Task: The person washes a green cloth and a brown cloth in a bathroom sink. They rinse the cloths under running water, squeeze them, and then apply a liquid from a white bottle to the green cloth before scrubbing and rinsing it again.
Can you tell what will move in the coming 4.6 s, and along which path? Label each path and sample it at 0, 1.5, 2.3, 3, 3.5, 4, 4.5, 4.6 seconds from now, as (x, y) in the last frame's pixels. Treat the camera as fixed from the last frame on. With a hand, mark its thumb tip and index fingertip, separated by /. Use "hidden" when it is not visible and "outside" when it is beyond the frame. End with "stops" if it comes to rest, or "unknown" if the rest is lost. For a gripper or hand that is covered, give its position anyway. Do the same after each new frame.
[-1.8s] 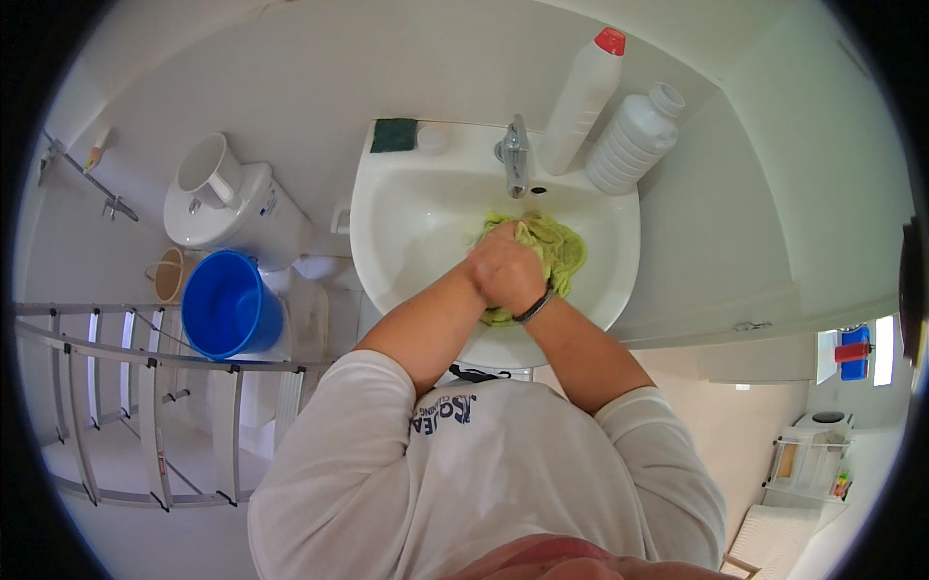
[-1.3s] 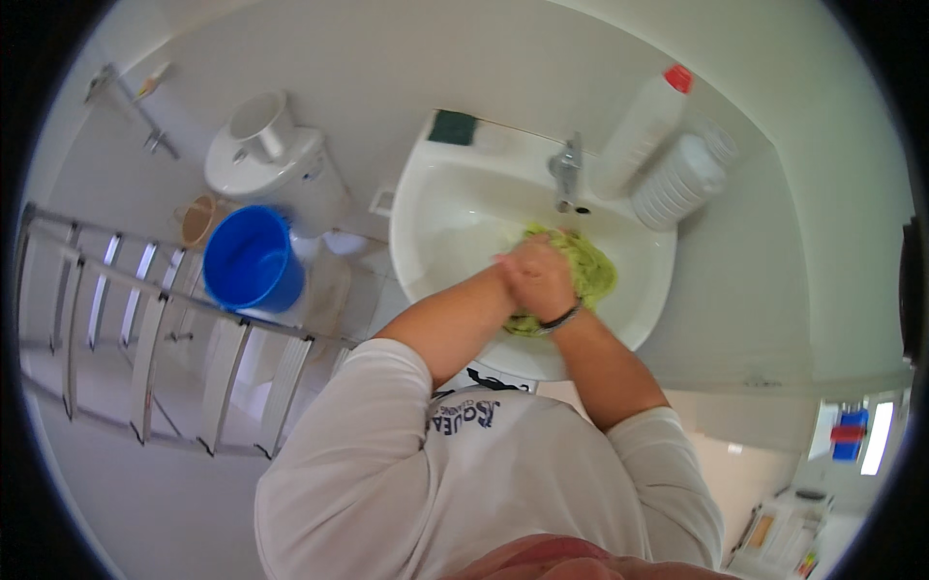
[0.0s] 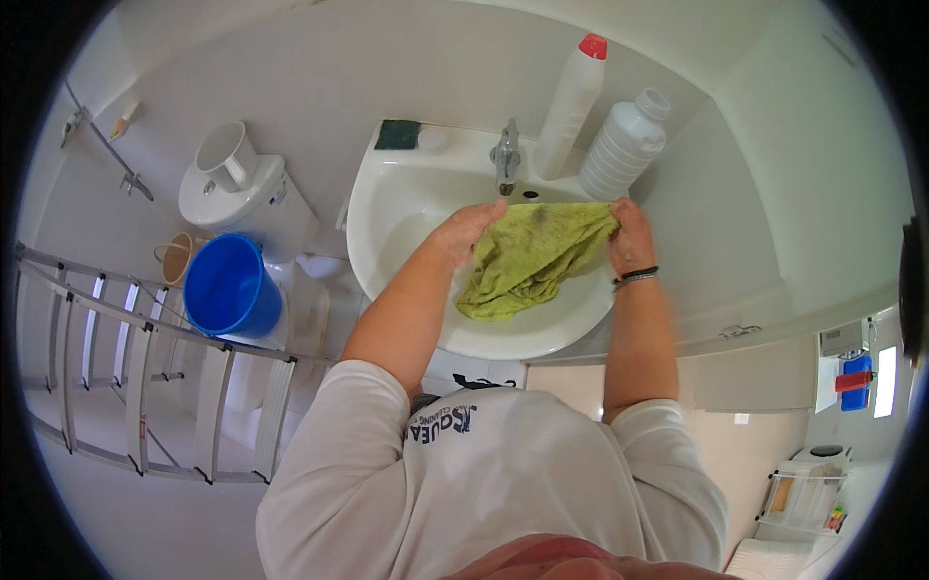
light green cloth: (534, 246) (486, 237) (520, 275) (514, 267) (512, 231) (509, 265) (504, 263) (510, 247)
left hand: (509, 204)/(520, 217) (493, 210)/(501, 214) (518, 227)/(527, 239) (519, 225)/(524, 232) (489, 189)/(514, 196) (512, 219)/(526, 225) (503, 226)/(523, 234) (496, 222)/(520, 227)
right hand: (613, 206)/(608, 210) (525, 228)/(541, 223) (510, 220)/(514, 227) (524, 211)/(531, 213) (574, 221)/(570, 206) (496, 220)/(509, 224) (486, 242)/(491, 242) (473, 252)/(478, 252)

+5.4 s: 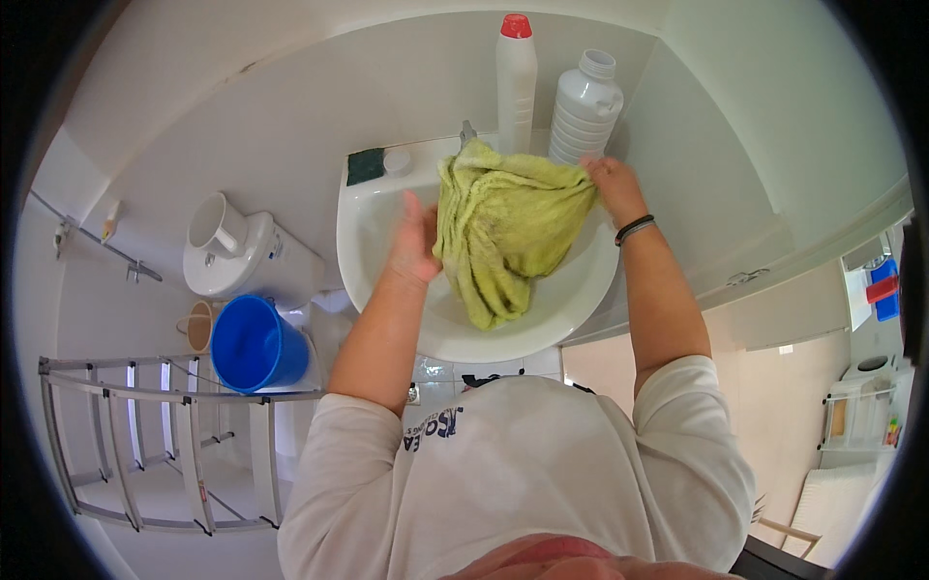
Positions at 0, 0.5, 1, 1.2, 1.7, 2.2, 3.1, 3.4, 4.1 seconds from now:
light green cloth: (505, 220) (495, 237) (491, 264) (494, 268) (502, 250) (516, 248) (487, 230) (488, 242) (497, 274)
left hand: (435, 197)/(473, 201) (422, 196)/(449, 196) (483, 217)/(503, 215) (489, 223)/(502, 222) (481, 221)/(502, 222) (486, 218)/(505, 220) (393, 190)/(450, 185) (476, 217)/(505, 218) (480, 221)/(498, 218)
right hand: (579, 172)/(586, 169) (564, 213)/(549, 199) (481, 225)/(495, 227) (475, 242)/(486, 240) (446, 268)/(456, 262) (476, 238)/(483, 231) (562, 197)/(552, 194) (450, 276)/(454, 258) (476, 228)/(488, 224)

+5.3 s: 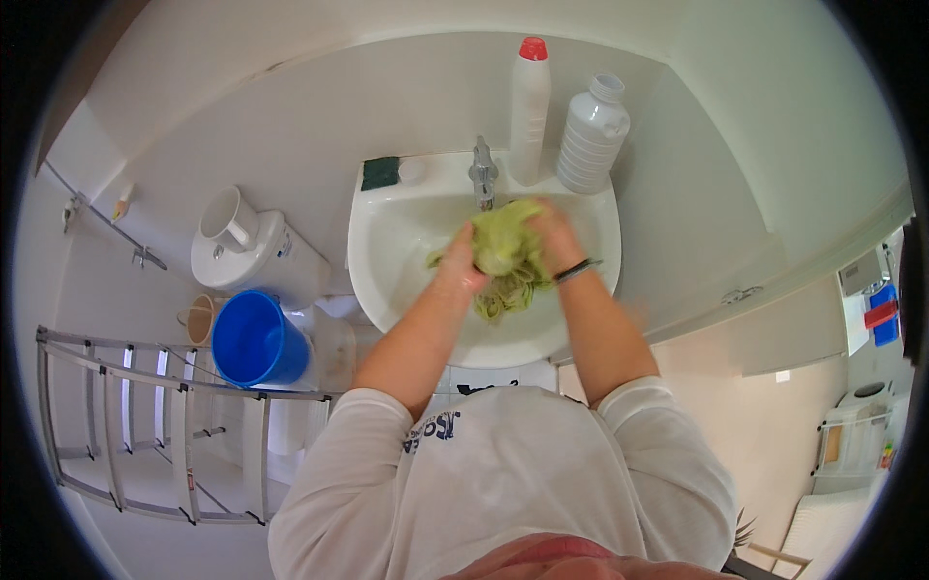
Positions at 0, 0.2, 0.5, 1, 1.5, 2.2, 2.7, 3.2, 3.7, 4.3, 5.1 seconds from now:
light green cloth: (502, 241) (483, 251) (502, 278) (508, 258) (502, 256) (501, 254) (498, 255) (499, 271) (483, 242) (470, 247) (484, 264)
left hand: (476, 221)/(498, 221) (496, 229)/(516, 229) (497, 227)/(513, 228) (492, 225)/(513, 229) (499, 236)/(508, 236) (490, 227)/(505, 222) (484, 232)/(500, 230) (483, 250)/(455, 226) (474, 209)/(471, 201) (482, 207)/(473, 201) (485, 227)/(508, 228)
right hand: (520, 221)/(514, 214) (452, 273)/(466, 268) (492, 245)/(500, 246) (457, 264)/(470, 259) (469, 272)/(475, 268) (466, 256)/(473, 260) (454, 278)/(470, 276) (499, 216)/(518, 224) (513, 228)/(514, 207) (513, 207)/(509, 180) (474, 244)/(470, 244)

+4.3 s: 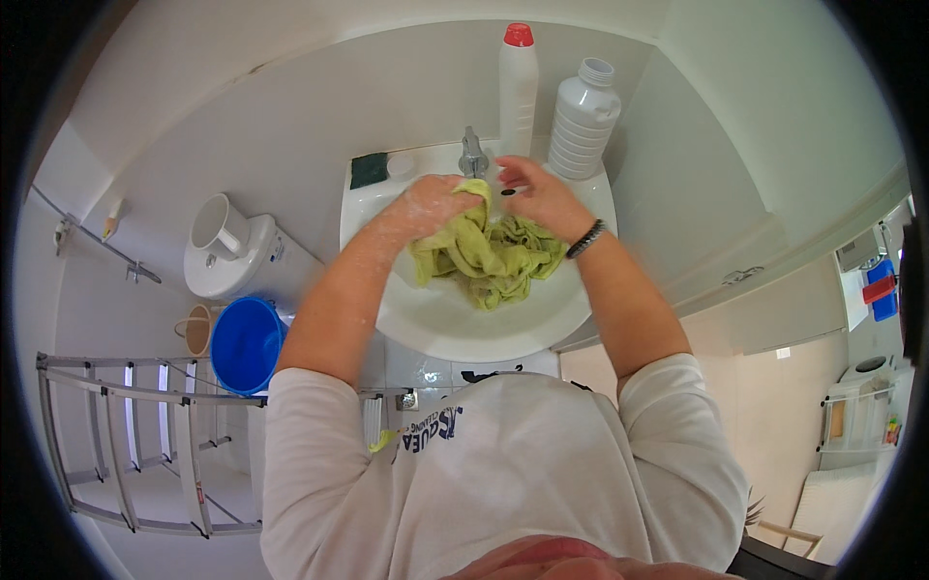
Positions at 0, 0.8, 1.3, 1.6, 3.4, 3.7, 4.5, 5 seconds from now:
light green cloth: (464, 239) (480, 256) (484, 252) (485, 263) (452, 261) (485, 279) (475, 273) (489, 267)
left hand: (474, 197)/(466, 192) (478, 218)/(502, 218) (484, 231)/(495, 230) (488, 223)/(502, 223) (458, 223)/(480, 224) (477, 217)/(495, 218) (480, 225)/(501, 228) (464, 220)/(495, 234)
right hand: (507, 196)/(501, 169) (468, 236)/(464, 236) (459, 266)/(464, 266) (457, 257)/(464, 258) (440, 256)/(442, 249) (468, 232)/(482, 234) (462, 228)/(477, 231) (527, 253)/(527, 237)

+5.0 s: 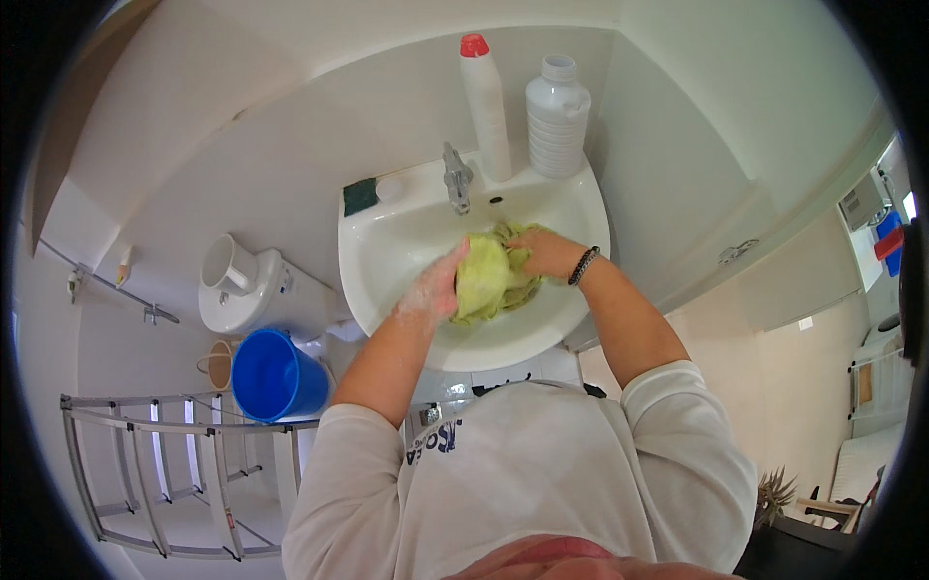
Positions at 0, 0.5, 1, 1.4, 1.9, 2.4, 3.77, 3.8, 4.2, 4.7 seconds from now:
light green cloth: (485, 275) (482, 248) (497, 287) (494, 285) (496, 261) (467, 239) (497, 259) (501, 267) (493, 265) (474, 230)
left hand: (454, 233)/(487, 243) (399, 228)/(440, 222) (474, 235)/(497, 234) (481, 234)/(500, 233) (448, 225)/(477, 226) (409, 200)/(455, 197) (472, 234)/(493, 232) (473, 232)/(494, 232) (432, 231)/(462, 235) (396, 227)/(431, 220)
right hand: (522, 258)/(521, 242) (518, 215)/(506, 215) (470, 238)/(486, 243) (467, 244)/(481, 247) (528, 197)/(542, 198) (517, 255)/(518, 241) (451, 267)/(465, 266) (458, 257)/(472, 256) (524, 220)/(530, 200) (514, 212)/(510, 212)

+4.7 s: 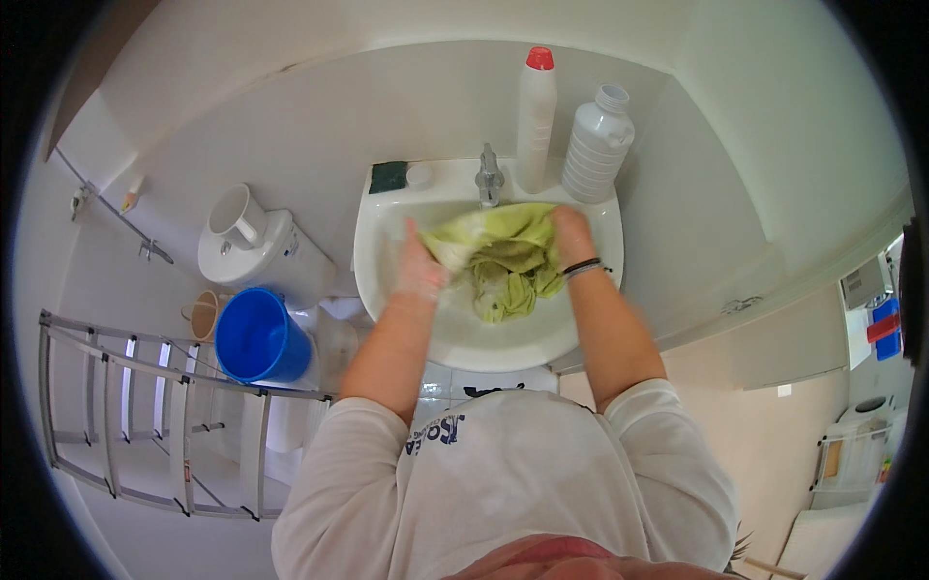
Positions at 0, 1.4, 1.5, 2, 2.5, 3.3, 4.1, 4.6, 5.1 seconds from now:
light green cloth: (491, 235) (478, 245) (485, 250) (481, 287) (480, 294) (406, 222) (408, 267) stops
light green cloth: (515, 283) (515, 283) (515, 283) (515, 283) (515, 283) (512, 272) (505, 229) (455, 248) (478, 272)
left hand: (416, 217)/(450, 216) (442, 218)/(460, 214) (444, 224)/(462, 220) (481, 243)/(496, 231) (486, 246)/(501, 242) (408, 152)/(419, 157) (458, 236)/(458, 224) (429, 184)/(445, 186) (481, 251)/(497, 250)
right hand: (532, 225)/(528, 224) (540, 240)/(540, 226) (550, 223)/(544, 211) (480, 240)/(495, 243) (476, 242)/(486, 246) (503, 286)/(504, 266) (566, 204)/(553, 175) (503, 273)/(505, 259) (447, 290)/(457, 289)

